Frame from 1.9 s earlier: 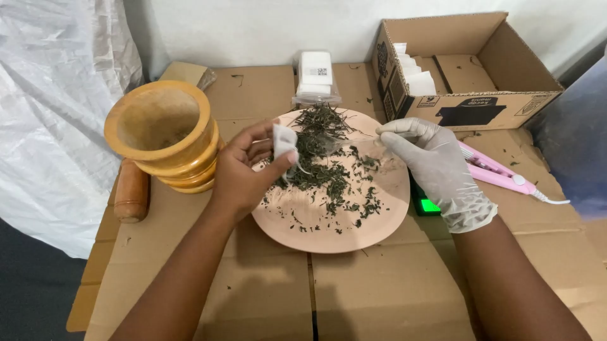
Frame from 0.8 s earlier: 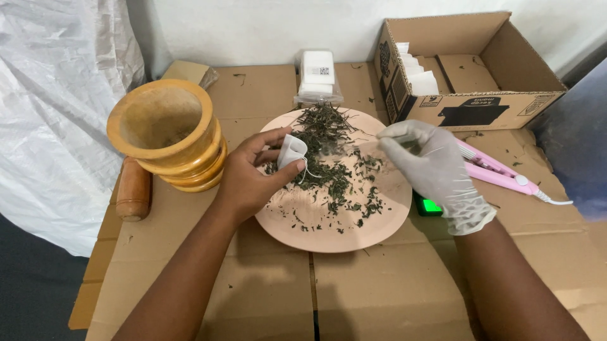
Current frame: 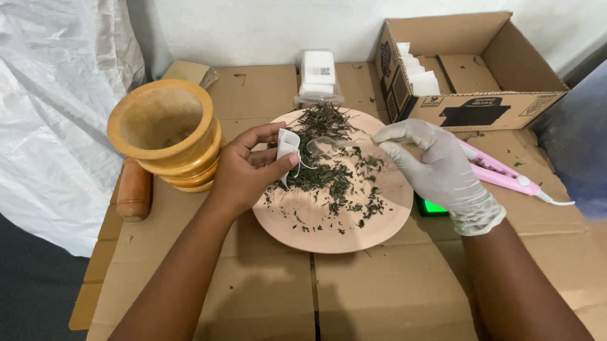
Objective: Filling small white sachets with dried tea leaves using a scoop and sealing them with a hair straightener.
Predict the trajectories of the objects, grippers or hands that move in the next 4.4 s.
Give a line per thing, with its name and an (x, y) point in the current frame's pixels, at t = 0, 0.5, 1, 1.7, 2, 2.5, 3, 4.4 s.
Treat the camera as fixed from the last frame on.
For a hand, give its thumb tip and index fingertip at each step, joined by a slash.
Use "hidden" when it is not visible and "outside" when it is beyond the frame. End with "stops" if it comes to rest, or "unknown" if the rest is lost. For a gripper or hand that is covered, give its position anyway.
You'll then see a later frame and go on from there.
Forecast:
white tea sachet with string: (287, 151) (286, 151) (297, 161) (291, 154) (290, 154) (291, 154) (296, 156) (288, 152)
clear plastic spoon: (346, 144) (369, 143) (343, 153) (356, 140) (357, 140) (359, 138) (350, 131) (343, 131)
left hand: (296, 160)/(283, 125) (293, 163)/(282, 130) (304, 174)/(296, 139) (302, 170)/(289, 129) (302, 171)/(289, 130) (302, 172)/(290, 133) (308, 172)/(293, 134) (303, 166)/(286, 128)
right hand: (378, 144)/(372, 137) (399, 138)/(396, 132) (361, 148)/(359, 143) (381, 135)/(381, 128) (382, 134)/(383, 127) (385, 132)/(385, 126) (388, 131)/(388, 120) (376, 136)/(381, 121)

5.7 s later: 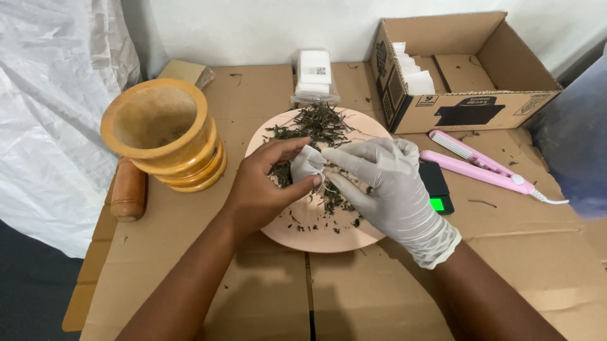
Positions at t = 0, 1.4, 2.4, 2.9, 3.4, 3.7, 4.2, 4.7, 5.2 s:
white tea sachet with string: (306, 165) (282, 149) (277, 148) (283, 152) (282, 151) (283, 151) (293, 162) (282, 147) (289, 154)
clear plastic spoon: hidden (328, 166) (352, 138) (355, 155) (352, 163) (367, 153) (332, 163) (344, 147) (349, 134)
left hand: (319, 182)/(308, 141) (296, 163)/(279, 126) (290, 161)/(273, 125) (293, 168)/(280, 129) (293, 167)/(279, 128) (293, 166)/(280, 129) (301, 174)/(293, 139) (294, 163)/(277, 123) (303, 172)/(288, 129)
right hand: (330, 177)/(323, 154) (346, 178)/(347, 173) (378, 143)/(378, 134) (358, 145)/(373, 119) (365, 139)/(376, 131) (387, 126)/(398, 119) (343, 151)/(356, 142) (366, 133)/(378, 125) (388, 122)/(397, 112)

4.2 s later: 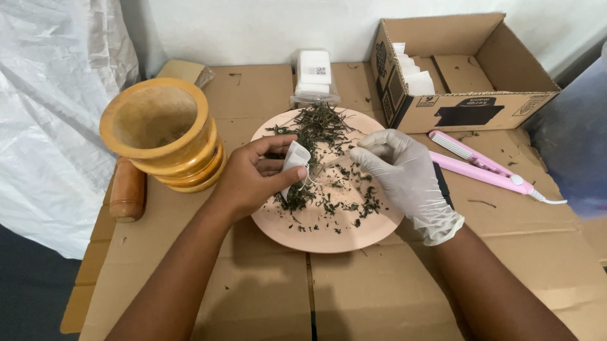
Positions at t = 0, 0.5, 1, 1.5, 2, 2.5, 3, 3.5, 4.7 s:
white tea sachet with string: (295, 162) (284, 147) (290, 154) (290, 155) (286, 160) (288, 157) (287, 155) (297, 162) (302, 167)
clear plastic spoon: (334, 163) (346, 147) (350, 134) (345, 137) (338, 148) (342, 138) (341, 151) hidden hidden
left hand: (303, 174)/(294, 139) (296, 163)/(279, 123) (305, 172)/(289, 129) (303, 170)/(288, 130) (302, 175)/(293, 135) (302, 172)/(290, 132) (301, 168)/(288, 130) (309, 174)/(305, 136) (311, 176)/(312, 142)
right hand: (345, 151)/(357, 142) (368, 133)/(379, 125) (390, 122)/(399, 112) (380, 131)/(394, 115) (350, 155)/(364, 139) (372, 137)/(383, 121) (349, 154)/(351, 144) (324, 175)/(324, 157) (328, 166)/(329, 162)

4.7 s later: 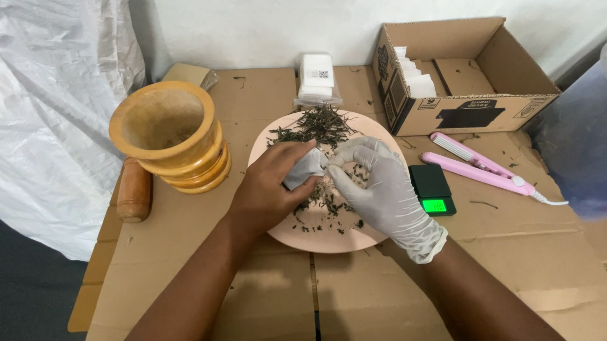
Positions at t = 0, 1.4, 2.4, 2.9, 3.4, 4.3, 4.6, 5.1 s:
white tea sachet with string: (305, 169) (301, 165) (281, 151) (273, 140) stops
clear plastic spoon: hidden hidden (331, 151) (328, 154) (337, 160) (331, 144) (335, 180) (368, 153)
left hand: (313, 177)/(315, 143) (308, 174)/(308, 142) (293, 161)/(282, 125) (288, 149)/(266, 118) (286, 149)/(264, 117) (286, 149)/(265, 117) (287, 151)/(266, 118) (268, 137)/(262, 114)
right hand: (330, 167)/(332, 163) (343, 159)/(345, 155) (324, 134)/(322, 134) (328, 130)/(313, 121) (355, 181)/(366, 176) (360, 151)/(352, 144) (358, 174)/(350, 165) (400, 137)/(386, 134)

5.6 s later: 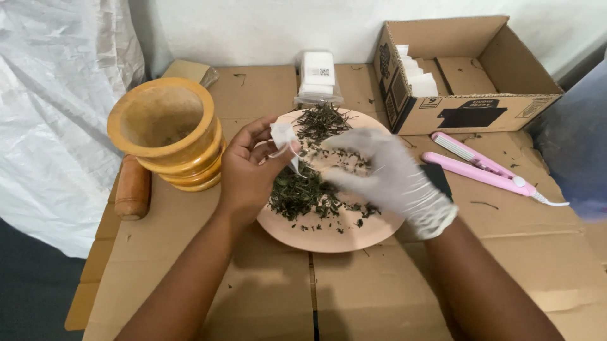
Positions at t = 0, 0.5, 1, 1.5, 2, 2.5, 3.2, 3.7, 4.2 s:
white tea sachet with string: (286, 144) (314, 147) (314, 152) (319, 152) (323, 147) (331, 146) (418, 151) (443, 157) (436, 168)
left hand: (296, 149)/(275, 119) (294, 146)/(290, 129) (294, 149)/(291, 125) (319, 174)/(313, 145) (313, 167)/(304, 135) (325, 153)/(317, 134) (400, 140)/(409, 133) (427, 160)/(432, 150) (419, 166)/(422, 162)
right hand: (317, 173)/(318, 147) (319, 155)/(320, 141) (322, 147)/(325, 139) (311, 153)/(314, 141) (310, 154)/(314, 140) (325, 141)/(330, 133) (418, 125)/(420, 124) (447, 154)/(455, 125) (435, 157)/(444, 133)

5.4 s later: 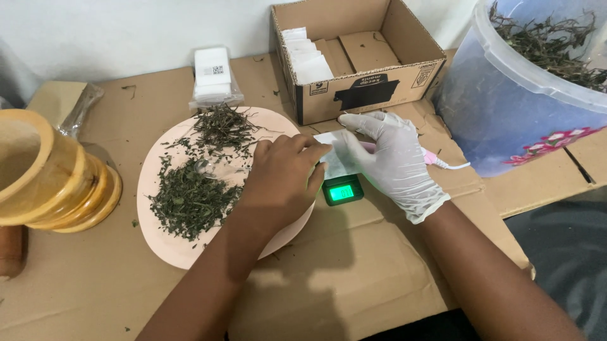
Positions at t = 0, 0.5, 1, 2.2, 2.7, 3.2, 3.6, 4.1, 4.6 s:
white tea sachet with string: (337, 154) (337, 154) (337, 154) (335, 153) (335, 123) (331, 134) (309, 125) (315, 127) (327, 138)
pink hair straightener: (389, 143) (389, 143) (389, 143) (389, 143) (389, 143) (389, 143) (389, 143) (381, 107) (351, 132)
left hand: (320, 166)/(329, 150) (322, 168)/(330, 155) (319, 166)/(330, 154) (319, 167)/(329, 153) (342, 157)/(335, 131) (320, 143)/(326, 122) (303, 143)/(304, 122) (306, 129)/(312, 124) (318, 137)/(324, 129)
right hand: (345, 135)/(338, 122) (344, 138)/(338, 124) (344, 136)/(339, 124) (340, 145)/(345, 129) (340, 129)/(352, 94) (341, 130)/(356, 90) (361, 147)/(372, 110) (369, 130)/(377, 89) (341, 152)/(346, 112)

